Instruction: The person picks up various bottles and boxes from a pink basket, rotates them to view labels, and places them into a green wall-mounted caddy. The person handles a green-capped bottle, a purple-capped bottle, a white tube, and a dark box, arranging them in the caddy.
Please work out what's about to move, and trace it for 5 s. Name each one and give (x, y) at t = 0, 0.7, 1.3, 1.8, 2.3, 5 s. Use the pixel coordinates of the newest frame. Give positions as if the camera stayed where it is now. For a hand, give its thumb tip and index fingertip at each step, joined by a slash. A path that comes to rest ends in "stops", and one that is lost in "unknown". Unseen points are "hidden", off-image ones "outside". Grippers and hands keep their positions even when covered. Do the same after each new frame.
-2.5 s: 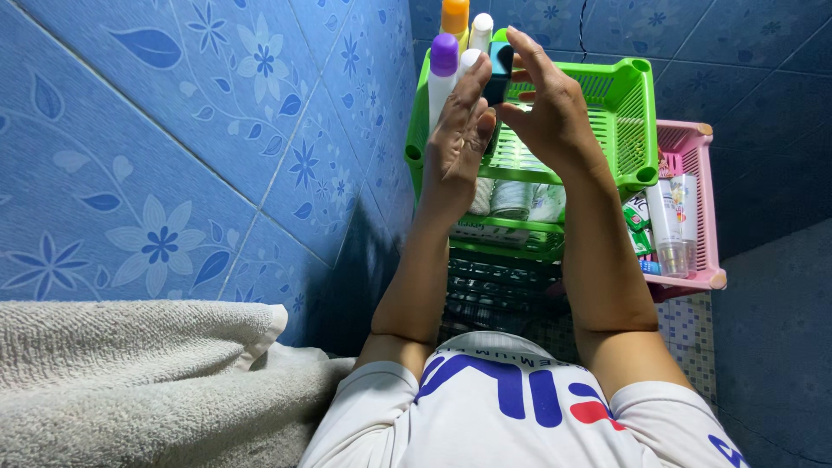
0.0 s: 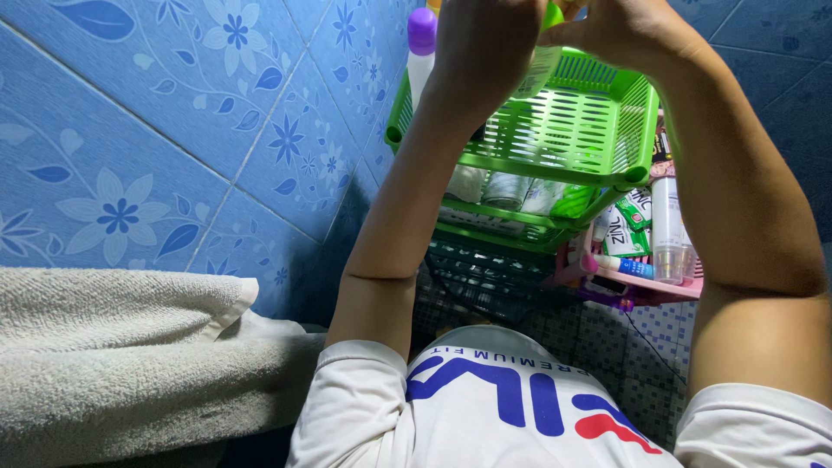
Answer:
pale green bottle with green cap: (539, 58) (623, 92) (626, 97) (603, 112) stops
left hand: (534, 13)/(536, 4) (602, 71)/(617, 49) (602, 82)/(614, 63) (563, 70)/(584, 33) (497, 32)/(499, 22) (589, 43)/(585, 30)
right hand: (538, 41)/(552, 15) (617, 72)/(625, 49) (618, 80)/(624, 49) (600, 38)/(613, 24) (484, 70)/(498, 25) (600, 66)/(631, 18)

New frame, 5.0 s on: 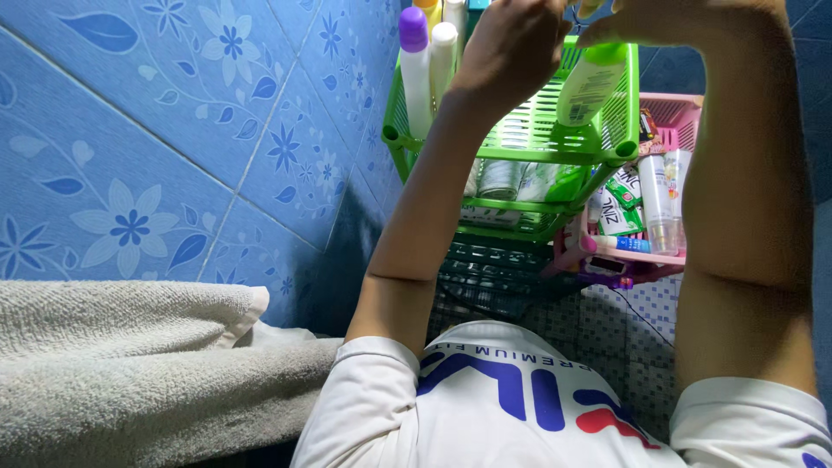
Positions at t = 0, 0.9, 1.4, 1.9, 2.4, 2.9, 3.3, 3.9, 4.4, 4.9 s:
pale green bottle with green cap: (590, 85) (547, 78) (485, 59) (475, 63) (475, 59) (478, 88) stops
left hand: (567, 27)/(562, 15) (544, 66)/(540, 42) (480, 73)/(467, 69) (463, 78)/(457, 75) (462, 75)/(455, 71) (471, 91)/(475, 67) (513, 108)/(512, 82) (594, 139)/(597, 98) (707, 204)/(706, 144) (723, 227)/(726, 192)
right hand: (580, 50)/(605, 1) (541, 70)/(551, 39) (484, 61)/(478, 46) (473, 61)/(459, 46) (473, 58)/(462, 41) (495, 64)/(493, 54) (518, 99)/(520, 79) (615, 128)/(608, 108) (728, 176)/(722, 156) (737, 211)/(734, 195)

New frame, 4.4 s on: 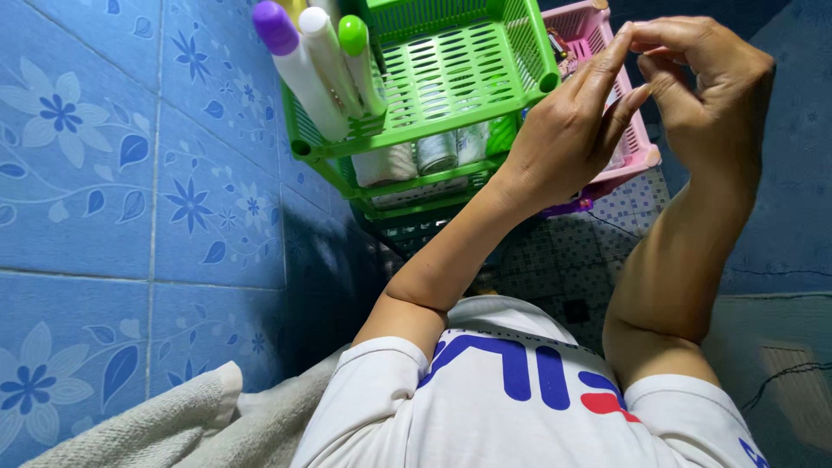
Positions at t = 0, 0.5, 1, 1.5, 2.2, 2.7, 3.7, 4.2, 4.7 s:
white bottle with clear cap: (599, 98) (599, 98) (599, 98) (599, 98) (612, 88) (649, 77) (719, 66) (711, 22) (559, 32)
left hand: (641, 101)/(618, 31) (666, 111)/(657, 70) (616, 128)/(617, 107) (611, 118)/(603, 98) (615, 109)/(612, 92) (636, 106)/(642, 78) (680, 116)/(678, 55) (654, 109)/(661, 44) (519, 84)/(523, 17)
right hand: (654, 61)/(640, 41) (675, 89)/(666, 72) (633, 116)/(627, 97) (611, 127)/(617, 97) (619, 129)/(626, 94) (672, 107)/(676, 81) (724, 72)/(783, 17) (704, 38)/outside (538, 108)/outside

